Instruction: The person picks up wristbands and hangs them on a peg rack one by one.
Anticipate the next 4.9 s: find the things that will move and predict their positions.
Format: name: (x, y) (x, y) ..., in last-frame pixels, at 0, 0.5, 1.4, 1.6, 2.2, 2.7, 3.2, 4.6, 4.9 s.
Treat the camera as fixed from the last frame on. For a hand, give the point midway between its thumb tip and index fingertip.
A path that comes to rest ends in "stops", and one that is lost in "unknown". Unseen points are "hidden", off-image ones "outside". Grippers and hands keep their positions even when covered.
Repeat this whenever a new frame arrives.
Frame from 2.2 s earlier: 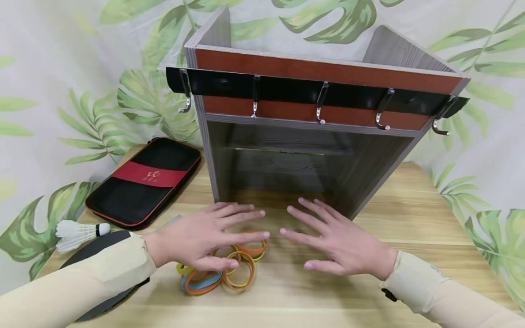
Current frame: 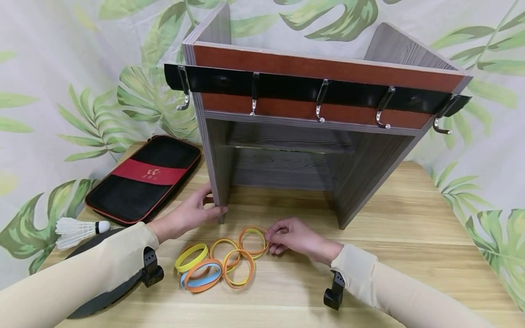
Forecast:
orange wristband: (253, 240) (245, 230) (181, 143) (178, 128) (191, 128) stops
right hand: (257, 238) (251, 223) (207, 155) (204, 143) (208, 144) (216, 166) (223, 225) (228, 251) (228, 247)

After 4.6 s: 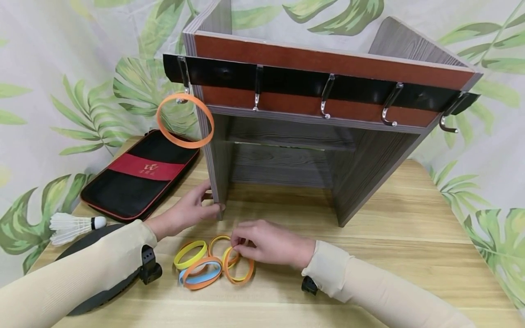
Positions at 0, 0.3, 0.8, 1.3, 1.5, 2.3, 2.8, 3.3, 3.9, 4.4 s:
orange wristband: (239, 264) (238, 261) (231, 249) (229, 222) (229, 202) (248, 134) (247, 130) (252, 126) (256, 127) (256, 127)
right hand: (227, 248) (227, 245) (228, 233) (235, 204) (240, 187) (269, 140) (268, 138) (268, 138) (252, 163) (233, 235)

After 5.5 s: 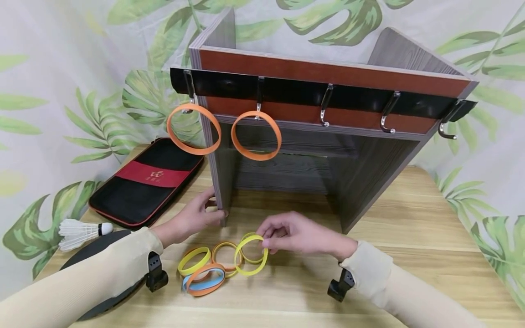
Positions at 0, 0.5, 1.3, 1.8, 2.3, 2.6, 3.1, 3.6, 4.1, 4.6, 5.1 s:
yellow wristband: (251, 255) (273, 203) (317, 136) stops
yellow wristband: (253, 248) (253, 248) (253, 248) (253, 248) (253, 248) (253, 248) (254, 247) (256, 247) (262, 245) (276, 237) (317, 210)
right hand: (252, 241) (282, 196) (320, 150) (309, 159) (271, 200) (259, 220) (250, 237) (254, 236) (261, 235) (278, 228) (324, 205)

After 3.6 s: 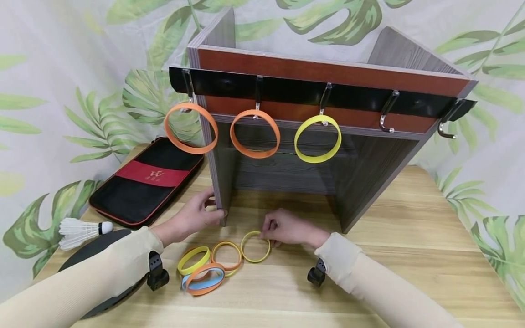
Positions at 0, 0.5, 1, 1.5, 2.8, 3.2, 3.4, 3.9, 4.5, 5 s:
yellow wristband: (255, 247) (261, 245) (276, 237) (316, 210) (370, 143) (375, 143) stops
right hand: (254, 236) (260, 235) (278, 228) (324, 204) (371, 156) (361, 159) (347, 167) (269, 225) (218, 257) (210, 268)

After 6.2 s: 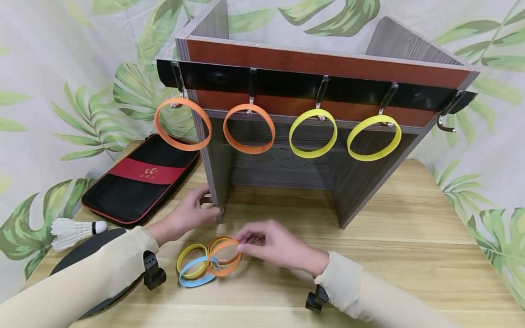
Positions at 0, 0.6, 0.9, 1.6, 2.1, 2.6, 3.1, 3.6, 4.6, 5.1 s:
orange wristband: (224, 258) (293, 228) (341, 207) (441, 132) (422, 140) (428, 143) stops
blue wristband: (199, 272) (199, 272) (199, 272) (199, 272) (199, 272) (199, 272) (199, 272) (199, 272) (199, 271) (201, 256)
right hand: (227, 245) (299, 219) (350, 202) (441, 147) (417, 154) (397, 165) (297, 217) (221, 243) (202, 259) (207, 241)

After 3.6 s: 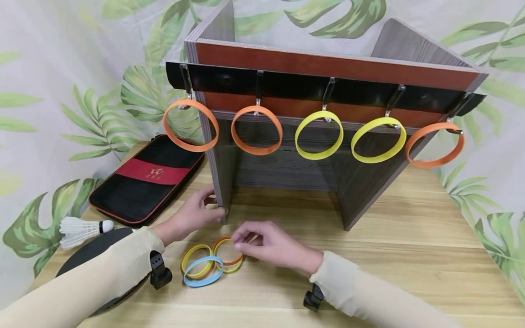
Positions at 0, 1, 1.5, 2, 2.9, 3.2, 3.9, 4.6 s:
blue wristband: (203, 271) (204, 271) (206, 256) (181, 233) (178, 121) (184, 119) (192, 128) (191, 125)
right hand: (226, 244) (206, 259) (212, 241) (203, 220) (202, 145) (202, 139) (206, 150) (196, 212)

